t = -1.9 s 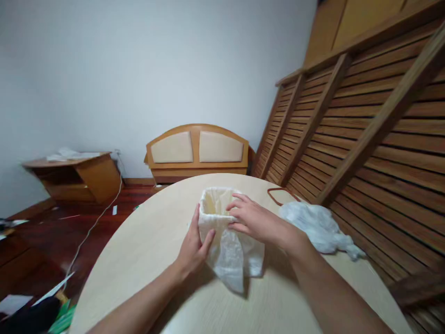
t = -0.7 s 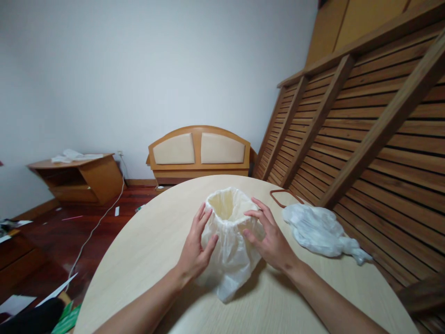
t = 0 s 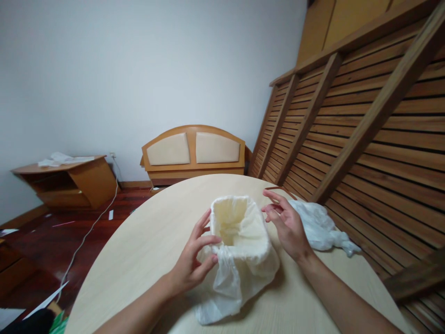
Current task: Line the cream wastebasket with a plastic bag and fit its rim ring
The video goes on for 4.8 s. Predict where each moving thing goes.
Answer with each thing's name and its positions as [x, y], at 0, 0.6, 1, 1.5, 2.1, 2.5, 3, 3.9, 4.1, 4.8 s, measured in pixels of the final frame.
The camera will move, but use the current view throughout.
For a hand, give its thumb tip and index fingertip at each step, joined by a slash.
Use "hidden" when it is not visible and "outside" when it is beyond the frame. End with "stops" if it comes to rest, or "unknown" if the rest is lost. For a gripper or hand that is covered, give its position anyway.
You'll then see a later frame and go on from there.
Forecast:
cream wastebasket: [236, 237] [245, 245] [235, 239] [230, 234] stops
white plastic liner bag: [235, 262] [240, 270] [232, 269] [225, 262] stops
left hand: [215, 255]/[222, 242] [216, 249]/[222, 232] [229, 212]/[228, 211] [223, 206]/[224, 207] [223, 204]/[226, 203] stops
right hand: [264, 206]/[263, 193] [259, 213]/[255, 209] [250, 207]/[246, 206] [230, 206]/[226, 203] [240, 204]/[234, 198] [244, 204]/[238, 203] [242, 203]/[235, 205] [236, 203]/[226, 197] [235, 203]/[228, 201] [237, 209]/[231, 197]

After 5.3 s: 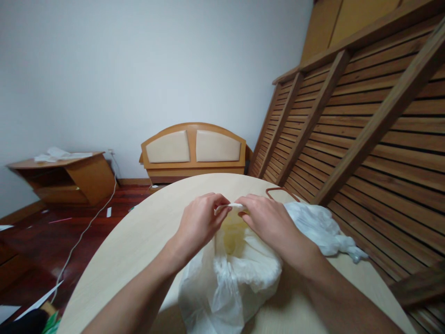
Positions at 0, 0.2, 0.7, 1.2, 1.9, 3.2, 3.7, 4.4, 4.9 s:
cream wastebasket: [235, 241] [235, 240] [234, 243] [231, 241] [228, 241] [224, 240] [233, 252] [231, 233] [226, 226]
white plastic liner bag: [230, 272] [230, 271] [229, 275] [228, 274] [238, 272] [242, 274] [252, 286] [250, 277] [236, 258]
left hand: [228, 207]/[229, 210] [227, 207]/[227, 209] [230, 213]/[229, 206] [220, 208]/[220, 210] [221, 207]/[224, 206] [222, 203]/[222, 206] [232, 219]/[236, 219] [223, 207]/[224, 208] [213, 197]/[212, 199]
right hand: [244, 212]/[236, 210] [245, 214]/[238, 204] [244, 207]/[238, 209] [250, 213]/[243, 208] [246, 214]/[237, 213] [238, 224]/[234, 227] [236, 241]/[226, 240] [235, 242]/[237, 252] [211, 248]/[223, 261]

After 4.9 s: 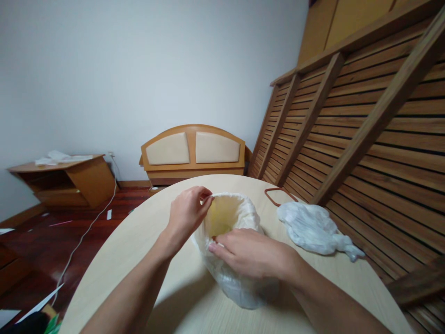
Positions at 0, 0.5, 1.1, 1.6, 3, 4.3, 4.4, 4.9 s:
cream wastebasket: [225, 225] [230, 222] [236, 225] [232, 234] [230, 229] [222, 230] stops
white plastic liner bag: [235, 255] [238, 244] [243, 236] [235, 240] [234, 235] [223, 237] stops
left hand: [212, 197]/[211, 199] [212, 196]/[211, 198] [227, 211]/[220, 192] [221, 205]/[222, 204] [215, 202]/[218, 200] [210, 199]/[214, 196] stops
right hand: [211, 246]/[222, 258] [246, 199]/[249, 197] [243, 196]/[242, 195] [234, 207]/[232, 199] [241, 205]/[242, 199] [232, 209]/[226, 211] [232, 208]/[225, 206] [236, 205]/[233, 203]

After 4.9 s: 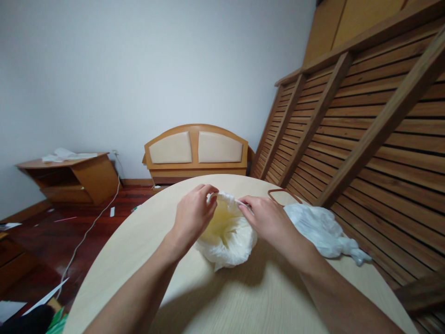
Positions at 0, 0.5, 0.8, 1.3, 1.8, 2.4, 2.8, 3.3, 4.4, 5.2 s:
cream wastebasket: [225, 229] [226, 230] [225, 229] [227, 230] [233, 229] [234, 237] [235, 238] [234, 231] [227, 220] [230, 218]
white plastic liner bag: [227, 237] [228, 237] [227, 237] [228, 237] [235, 236] [236, 248] [236, 249] [233, 246] [227, 232] [230, 231]
left hand: [214, 198]/[217, 195] [215, 198]/[218, 195] [215, 198]/[219, 196] [216, 199]/[220, 196] [223, 201]/[224, 195] [229, 207]/[230, 208] [226, 208]/[229, 207] [228, 207]/[232, 207] [213, 183]/[210, 176] [234, 206]/[226, 183]
right hand: [240, 205]/[237, 203] [245, 209]/[245, 215] [239, 205]/[235, 203] [237, 203]/[234, 202] [244, 202]/[237, 201] [238, 209]/[232, 199] [243, 204]/[237, 200] [238, 232]/[241, 243] [231, 201]/[232, 198] [232, 224]/[235, 187]

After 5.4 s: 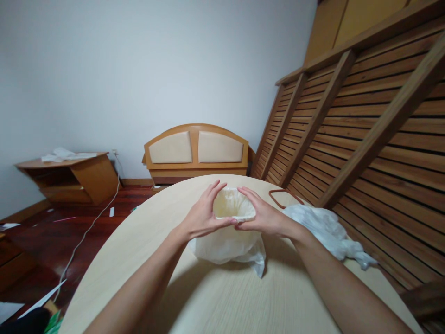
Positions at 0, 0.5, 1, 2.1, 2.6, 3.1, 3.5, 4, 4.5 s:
brown rim ring: [286, 199] [286, 199] [286, 199] [285, 198] [274, 200] [259, 169] [223, 184] [224, 186] [227, 189]
left hand: [236, 221]/[227, 184] [232, 227]/[213, 178] [231, 225]/[213, 180] [230, 211]/[215, 184] [232, 218]/[219, 186] [208, 181]/[211, 182] [206, 179]/[209, 182] [207, 185]/[209, 195] [209, 189]/[213, 190]
right hand: [234, 228]/[235, 187] [236, 229]/[240, 185] [241, 226]/[242, 186] [270, 209]/[274, 202] [271, 210]/[270, 211] [267, 185]/[261, 182] [246, 202]/[234, 201] [253, 185]/[247, 180] [244, 194]/[235, 190]

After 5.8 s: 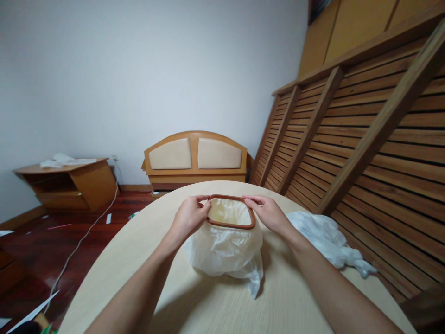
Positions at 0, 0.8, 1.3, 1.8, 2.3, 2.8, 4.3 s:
right hand: [245, 199]/[240, 197] [244, 202]/[239, 199] [242, 199]/[237, 198] [236, 231]/[236, 191] [236, 229]/[237, 191] stops

